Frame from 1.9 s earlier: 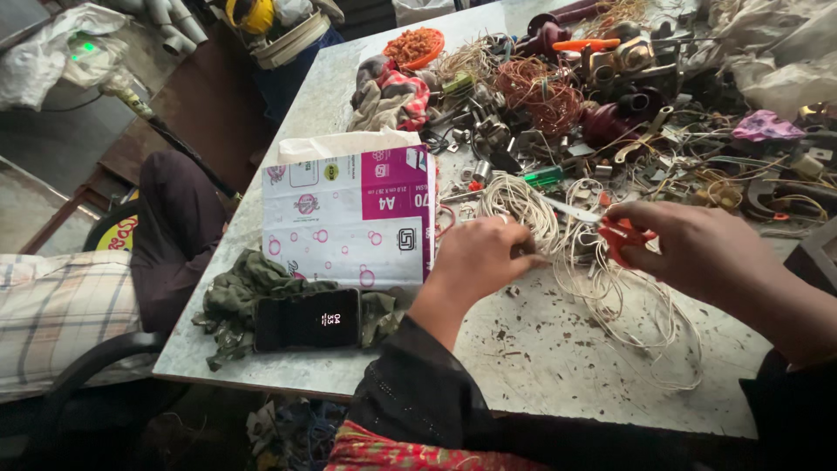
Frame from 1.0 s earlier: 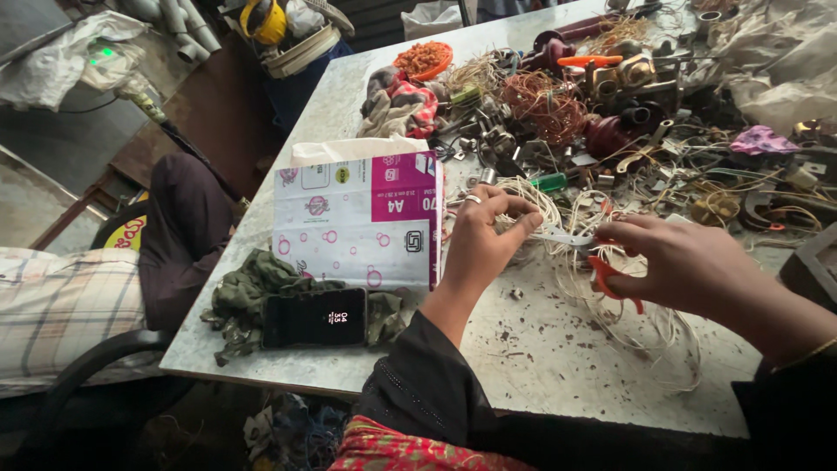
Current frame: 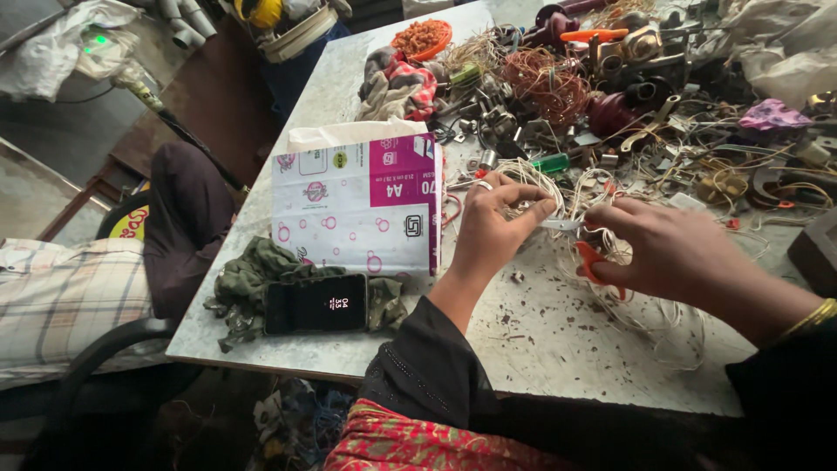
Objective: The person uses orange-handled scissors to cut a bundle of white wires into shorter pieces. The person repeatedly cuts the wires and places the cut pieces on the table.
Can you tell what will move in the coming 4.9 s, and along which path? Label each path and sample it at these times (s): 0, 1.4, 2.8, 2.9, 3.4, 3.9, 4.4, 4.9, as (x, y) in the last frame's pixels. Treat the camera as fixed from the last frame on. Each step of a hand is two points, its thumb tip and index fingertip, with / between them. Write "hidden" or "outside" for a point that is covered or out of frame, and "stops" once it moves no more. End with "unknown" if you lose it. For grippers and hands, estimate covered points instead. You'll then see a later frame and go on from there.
orange-handled scissors: (582, 233) (612, 216) (626, 184) (618, 197) (603, 220) (600, 223) (594, 225) (636, 174)
left hand: (553, 206)/(545, 198) (541, 230)/(541, 226) (564, 220)/(569, 192) (557, 212)/(564, 191) (534, 194)/(530, 188) (549, 199)/(546, 191) (557, 203)/(553, 195) (569, 209)/(578, 188)
right hand: (592, 270)/(589, 227) (619, 244)/(614, 213) (636, 217)/(641, 196) (625, 224)/(622, 209) (619, 248)/(611, 217) (609, 257)/(604, 214) (597, 257)/(592, 217) (643, 204)/(642, 193)

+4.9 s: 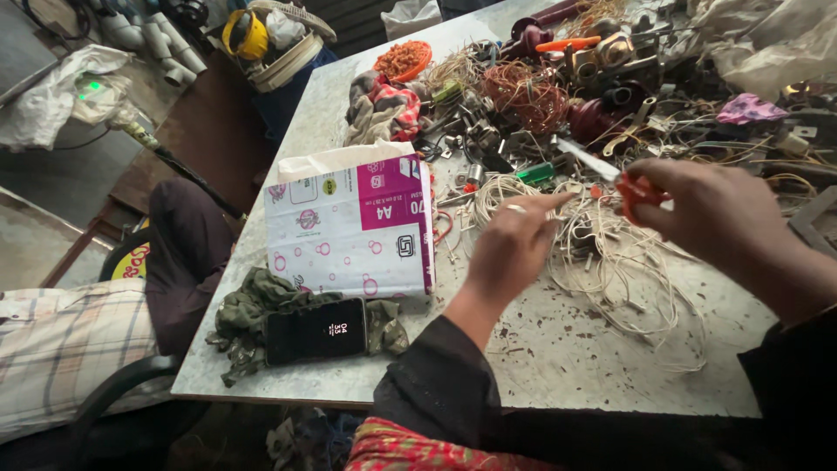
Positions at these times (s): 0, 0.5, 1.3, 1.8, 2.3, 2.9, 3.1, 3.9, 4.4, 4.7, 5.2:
orange-handled scissors: (623, 181) (609, 211) (588, 226) (586, 231) (627, 185) (601, 215) (600, 217) (580, 233) (575, 233) (576, 234) (569, 237)
bundle of white wires: (519, 209) (509, 214) (512, 219) (519, 217) (512, 217) (511, 218) (511, 219) (509, 225) (511, 227) (519, 231) (531, 240)
left hand: (558, 220)/(565, 199) (534, 231)/(537, 227) (528, 200)/(519, 195) (548, 210)/(538, 204) (497, 193)/(493, 168) (507, 225)/(506, 217) (511, 229)/(501, 224) (508, 238)/(497, 236) (497, 204)/(491, 193) (505, 199)/(503, 193) (533, 212)/(532, 205)
right hand: (632, 209)/(631, 198) (620, 238)/(616, 207) (601, 264)/(593, 213) (591, 262)/(593, 224) (632, 213)/(637, 192) (611, 239)/(610, 222) (610, 241)/(605, 220) (586, 259)/(578, 230) (583, 261)/(578, 241) (588, 258)/(580, 220) (575, 260)/(573, 223)

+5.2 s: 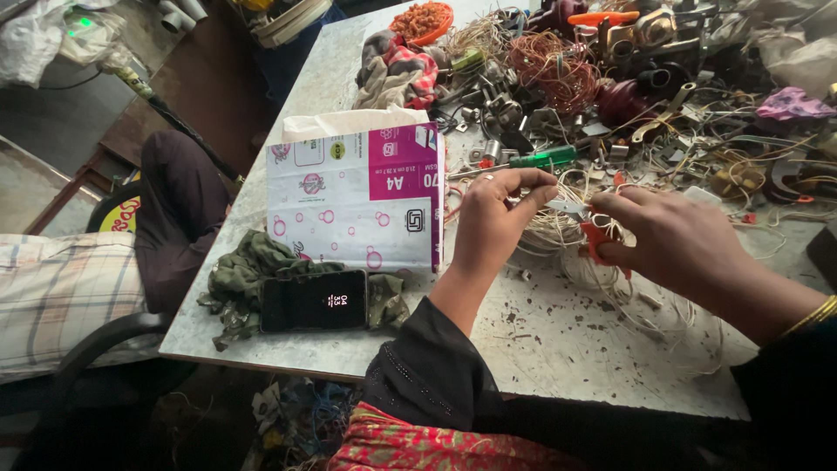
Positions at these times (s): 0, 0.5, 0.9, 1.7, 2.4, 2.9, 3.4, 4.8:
orange-handled scissors: (586, 218) (618, 187) (591, 228) (589, 225) (585, 218) (628, 176) (597, 209) (578, 227)
left hand: (553, 190)/(551, 182) (527, 194)/(529, 186) (516, 211)/(513, 203) (527, 173)/(527, 165) (558, 199)/(553, 182) (525, 192)/(524, 145) (486, 230)/(478, 219) (540, 185)/(540, 167)
right hand: (591, 243)/(592, 204) (627, 215)/(627, 190) (601, 250)/(589, 228) (598, 259)/(589, 212) (591, 243)/(589, 207) (639, 208)/(635, 183) (604, 239)/(592, 203) (595, 224)/(556, 259)

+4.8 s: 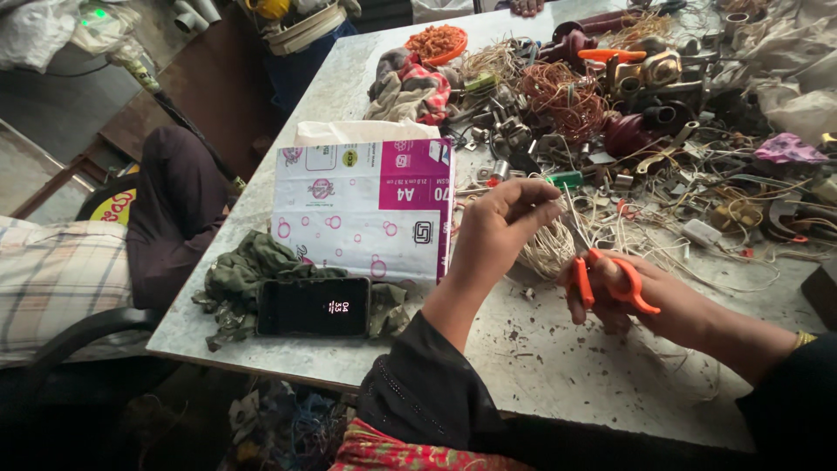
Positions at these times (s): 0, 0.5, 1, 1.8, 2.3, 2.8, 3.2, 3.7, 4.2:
orange-handled scissors: (587, 255) (590, 249) (588, 264) (573, 286) (578, 272) (578, 268) (577, 267) (581, 259) (571, 274)
bundle of white wires: (547, 238) (548, 240) (538, 233) (554, 226) stops
left hand: (555, 211)/(555, 194) (555, 206)/(554, 193) (506, 225)/(505, 218) (526, 214)/(519, 209) (540, 216)/(539, 213) (543, 219)/(543, 218) (543, 220)/(544, 219) (541, 220)/(543, 219) (526, 209)/(525, 182)
right hand: (606, 253)/(562, 285) (594, 255)/(570, 273) (591, 283)/(570, 284) (581, 291)/(558, 316) (588, 276)/(567, 300) (586, 275)/(563, 299) (589, 263)/(554, 294) (584, 266)/(564, 285) (571, 285)/(554, 295)

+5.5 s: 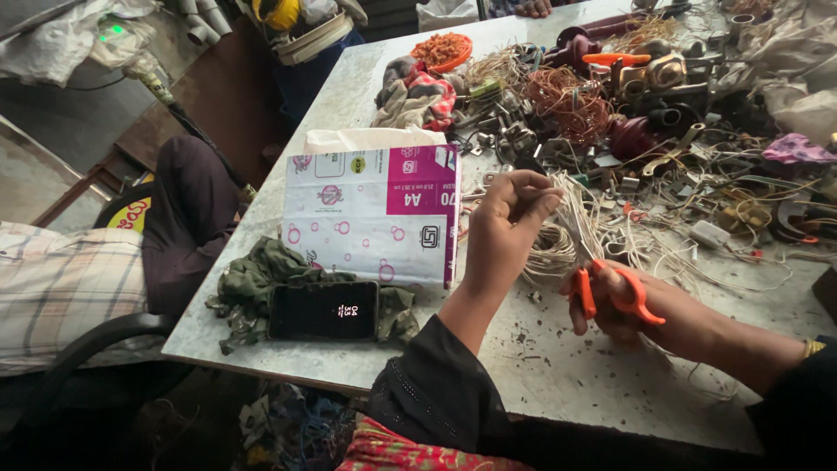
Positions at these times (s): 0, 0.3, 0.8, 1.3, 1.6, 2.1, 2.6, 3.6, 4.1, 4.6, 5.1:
orange-handled scissors: (590, 262) (599, 253) (601, 251) (588, 264) (590, 259) (592, 268) (602, 256) (594, 256) (619, 241) (600, 257) (593, 269)
bundle of white wires: (562, 230) (564, 229) (563, 235) (559, 232) (559, 231) (571, 225) (581, 221) (574, 226) (577, 224) (562, 222) (584, 230)
left hand: (553, 199)/(545, 185) (567, 212)/(560, 194) (571, 215)/(566, 198) (528, 221)/(524, 210) (512, 223)/(509, 218) (550, 202)/(549, 192) (569, 212)/(573, 200) (558, 205)/(559, 194) (522, 222)/(514, 205) (511, 193)/(503, 192) (542, 197)/(536, 192)
right hand: (610, 261)/(568, 291) (621, 254)/(574, 287) (627, 255)/(570, 282) (589, 272)/(568, 291) (599, 257)/(568, 286) (608, 258)/(566, 295) (629, 250)/(567, 286) (600, 264)/(575, 284) (619, 244)/(589, 261) (631, 264)/(563, 283) (626, 264)/(558, 302)

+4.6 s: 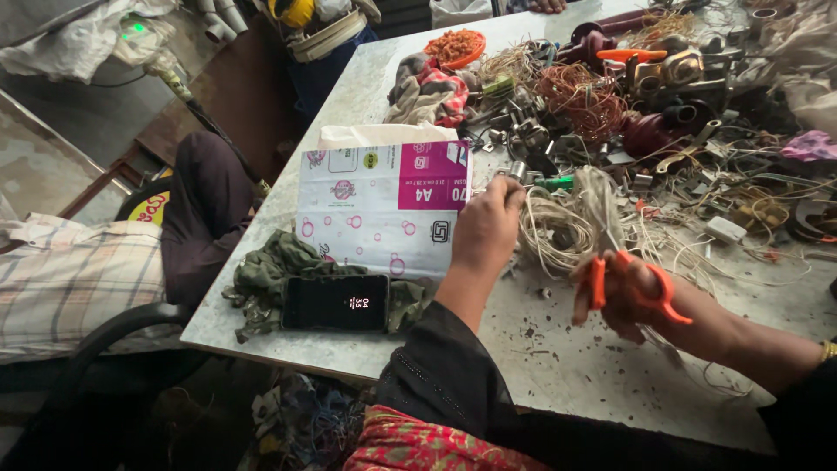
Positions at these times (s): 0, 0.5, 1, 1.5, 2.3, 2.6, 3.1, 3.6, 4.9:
orange-handled scissors: (611, 254) (603, 265) (613, 249) (604, 261) (677, 258) (605, 266) (618, 243) stops
bundle of white wires: (573, 220) (594, 226) (601, 225) (601, 224) (586, 235) (593, 227) (605, 222) (609, 217) (591, 224)
left hand: (523, 191)/(514, 189) (553, 193)/(547, 189) (580, 207)/(576, 194) (566, 193)/(561, 190) (546, 181)/(538, 183) (560, 186)/(549, 185) (585, 201)/(582, 195) (585, 201)/(586, 195) (525, 234)/(524, 219)
right hand: (641, 260)/(573, 280) (635, 260)/(568, 299) (662, 250)/(576, 288) (640, 265)/(572, 294) (653, 292)/(654, 272) (639, 268)/(582, 293) (653, 237)/(587, 282) (655, 240)/(583, 283) (632, 243)/(591, 268)

